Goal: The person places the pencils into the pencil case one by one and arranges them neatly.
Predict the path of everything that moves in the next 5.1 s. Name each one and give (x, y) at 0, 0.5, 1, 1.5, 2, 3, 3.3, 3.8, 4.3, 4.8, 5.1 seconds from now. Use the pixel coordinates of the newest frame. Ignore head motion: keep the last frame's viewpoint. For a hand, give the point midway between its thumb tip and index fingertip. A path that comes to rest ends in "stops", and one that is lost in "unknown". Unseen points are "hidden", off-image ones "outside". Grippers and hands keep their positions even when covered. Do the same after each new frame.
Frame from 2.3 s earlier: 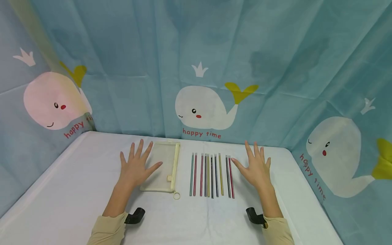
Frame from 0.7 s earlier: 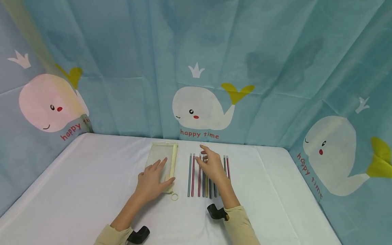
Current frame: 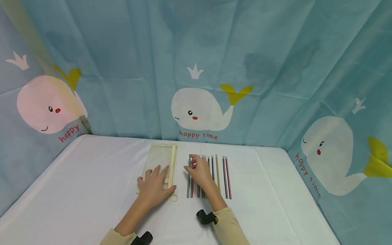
teal pencil: (189, 177) (187, 177) (185, 177) (183, 177) (182, 177) (183, 174) (184, 174) (183, 174) (181, 173) (178, 171) (175, 170)
right hand: (183, 162) (179, 164) (177, 168) (176, 172) (177, 172) (180, 168) (180, 167) (178, 166) (176, 165) (173, 163) (170, 163)

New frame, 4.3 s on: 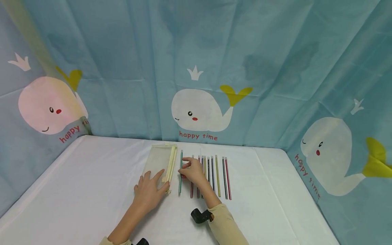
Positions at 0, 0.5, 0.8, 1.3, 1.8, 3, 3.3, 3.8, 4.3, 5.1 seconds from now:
teal pencil: (181, 174) (178, 172) (175, 171) (173, 170) hidden (151, 167) stops
right hand: (176, 166) (173, 164) (170, 163) (168, 162) (167, 162) (187, 163) (186, 165) (182, 168) stops

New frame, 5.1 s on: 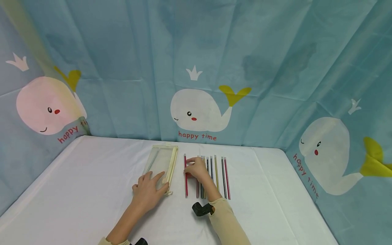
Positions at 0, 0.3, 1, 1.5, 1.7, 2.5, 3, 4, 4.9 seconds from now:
red striped pencil: (186, 176) (186, 175) (182, 174) (177, 173) (175, 172) (164, 169) (158, 167) (152, 167) (152, 167)
right hand: (180, 167) (180, 167) (177, 164) (172, 163) (170, 163) (165, 161) (167, 161) (190, 159) (191, 161)

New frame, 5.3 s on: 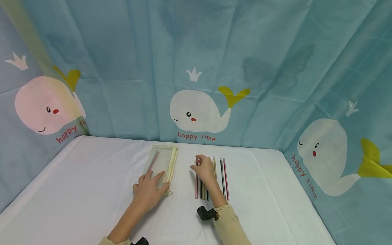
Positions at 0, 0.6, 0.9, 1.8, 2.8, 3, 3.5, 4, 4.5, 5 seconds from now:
red striped pencil: (197, 178) (195, 178) (194, 179) (191, 178) (192, 175) (192, 174) (190, 174) (186, 175) (183, 175) (182, 174)
right hand: (189, 163) (185, 169) (184, 171) (186, 170) (186, 167) (186, 166) (184, 167) (180, 167) (177, 166) (176, 165)

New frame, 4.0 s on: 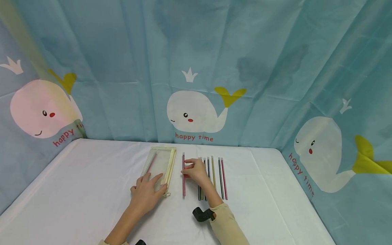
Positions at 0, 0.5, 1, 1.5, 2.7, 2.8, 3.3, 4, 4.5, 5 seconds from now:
red striped pencil: (184, 176) (181, 175) (180, 175) (177, 174) (170, 173) (170, 173) (162, 171) (152, 168) stops
right hand: (178, 168) (175, 167) (174, 166) (172, 163) (168, 160) (167, 160) (164, 162) (173, 160) (184, 159) (191, 159)

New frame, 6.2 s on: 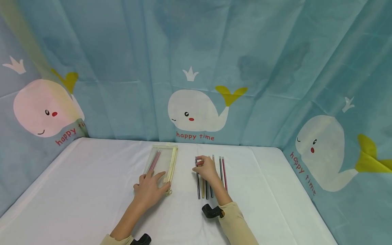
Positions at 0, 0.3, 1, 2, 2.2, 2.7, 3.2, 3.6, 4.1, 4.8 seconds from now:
dark blue striped pencil: (198, 178) (195, 178) (192, 178) (190, 178) (190, 178) (190, 175) (189, 174) (189, 174) (184, 174) (178, 174)
right hand: (190, 164) (187, 166) (185, 169) (186, 168) (186, 168) (185, 166) (184, 165) (184, 164) (180, 164) (174, 163)

